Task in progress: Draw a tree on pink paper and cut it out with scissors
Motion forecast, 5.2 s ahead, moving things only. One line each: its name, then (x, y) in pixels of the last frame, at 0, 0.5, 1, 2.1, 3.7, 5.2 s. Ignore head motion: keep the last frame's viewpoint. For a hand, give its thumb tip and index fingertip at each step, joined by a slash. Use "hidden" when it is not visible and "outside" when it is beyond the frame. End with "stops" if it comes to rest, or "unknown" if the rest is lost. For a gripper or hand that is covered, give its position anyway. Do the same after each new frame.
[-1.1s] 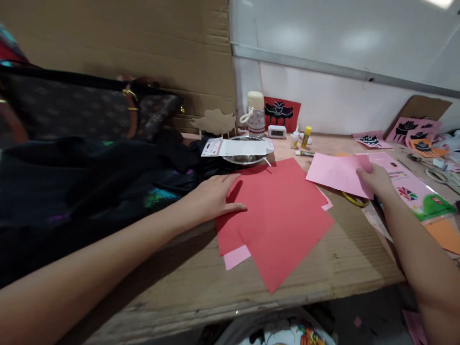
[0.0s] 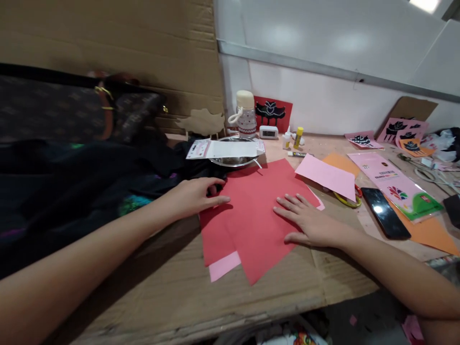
stack of red and pink paper: (259, 218) (251, 218) (251, 235) (292, 178) (251, 186) (266, 165)
left hand: (231, 196)/(225, 183) (215, 180)/(216, 179) (246, 234)/(244, 192) (239, 187)/(239, 166) (226, 179)/(228, 172) (229, 182)/(230, 177)
right hand: (281, 245)/(271, 211) (289, 211)/(296, 186) (284, 219)/(288, 190) (338, 201)/(335, 192) (306, 172)/(304, 171) (308, 181)/(307, 174)

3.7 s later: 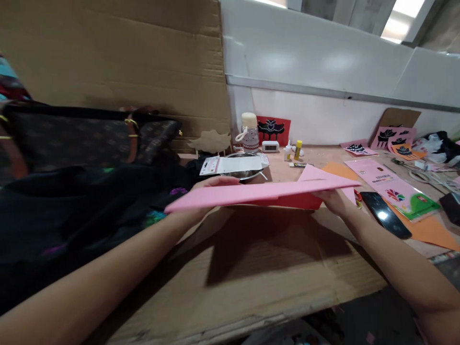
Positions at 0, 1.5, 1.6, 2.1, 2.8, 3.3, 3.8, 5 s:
pink paper sheet with drawing: (327, 178) (327, 178) (327, 178) (327, 178) (322, 178) (288, 181) (298, 173) (265, 220)
stack of red and pink paper: (262, 195) (271, 176) (292, 153) (380, 175) (378, 180) stops
left hand: (238, 191)/(238, 185) (242, 193)/(240, 189) (235, 190)/(239, 186) (250, 213)/(250, 204) (252, 218)/(255, 212) (299, 218)/(302, 202) (334, 241)/(336, 230) unknown
right hand: (307, 181)/(306, 180) (310, 188)/(309, 183) (325, 181)/(325, 178) (390, 174)/(392, 174) (325, 194)/(322, 183) (311, 193)/(299, 185) (314, 184)/(305, 177) (272, 253)/(271, 232)

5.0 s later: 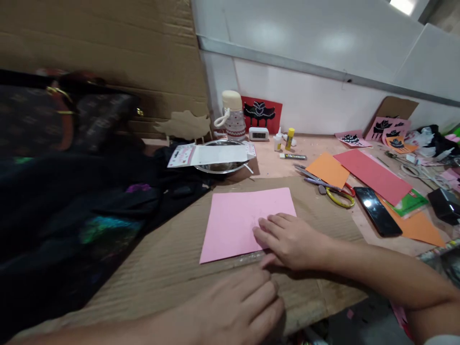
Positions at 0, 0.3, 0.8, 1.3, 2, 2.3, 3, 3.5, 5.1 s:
pink paper sheet with drawing: (249, 222) (251, 219) (245, 225) (245, 225) (245, 225) (245, 225) (245, 225) (245, 225) (252, 233)
orange paper sheet: (328, 170) (328, 170) (326, 169) (326, 166) (270, 176) (270, 193) (276, 143) (270, 149) (341, 130)
right hand: (257, 258)/(258, 233) (307, 184)/(305, 187) (334, 178)/(335, 169) (323, 182)/(324, 175) (323, 205)/(306, 202) (320, 207)/(302, 206) unknown

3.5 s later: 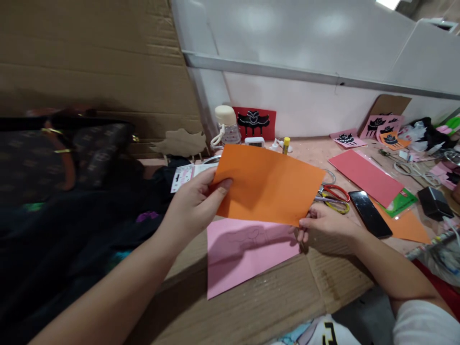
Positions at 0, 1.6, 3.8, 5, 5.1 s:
pink paper sheet with drawing: (248, 252) (255, 245) (246, 200) (254, 259) (257, 260)
orange paper sheet: (267, 186) (335, 144) (277, 207) stops
red-handled scissors: (332, 193) (332, 193) hidden (318, 175) (318, 176)
yellow-handled scissors: (332, 202) (332, 202) (333, 204) (323, 186) (322, 186)
left hand: (235, 180)/(240, 176) (251, 220)/(249, 205) (215, 189)/(212, 186) (256, 226)/(253, 231) (255, 225)/(256, 228)
right hand: (292, 226)/(293, 232) (335, 163)/(334, 166) (328, 198)/(319, 188) (326, 188)/(319, 173) unknown

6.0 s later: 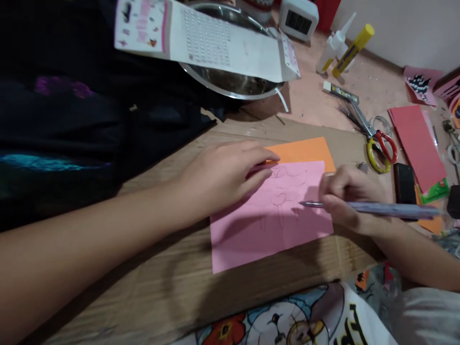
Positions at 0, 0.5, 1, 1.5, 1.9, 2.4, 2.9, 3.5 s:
purple mechanical pencil: (370, 208) (343, 189) (340, 190) (341, 190) (341, 190) (342, 190) (339, 184) (324, 143)
left hand: (271, 168)/(276, 162) (270, 167)/(277, 163) (270, 167)/(276, 165) (270, 168)/(276, 165) (269, 169)/(276, 166) (267, 169)/(275, 164) (269, 170)/(274, 164) (253, 167)/(248, 174)
right hand: (319, 198)/(338, 205) (281, 186)/(304, 189) (281, 184)/(301, 188) (281, 183)/(300, 188) (283, 183)/(300, 188) (282, 184)/(300, 189) (281, 181)/(299, 187) (359, 149)/(354, 128)

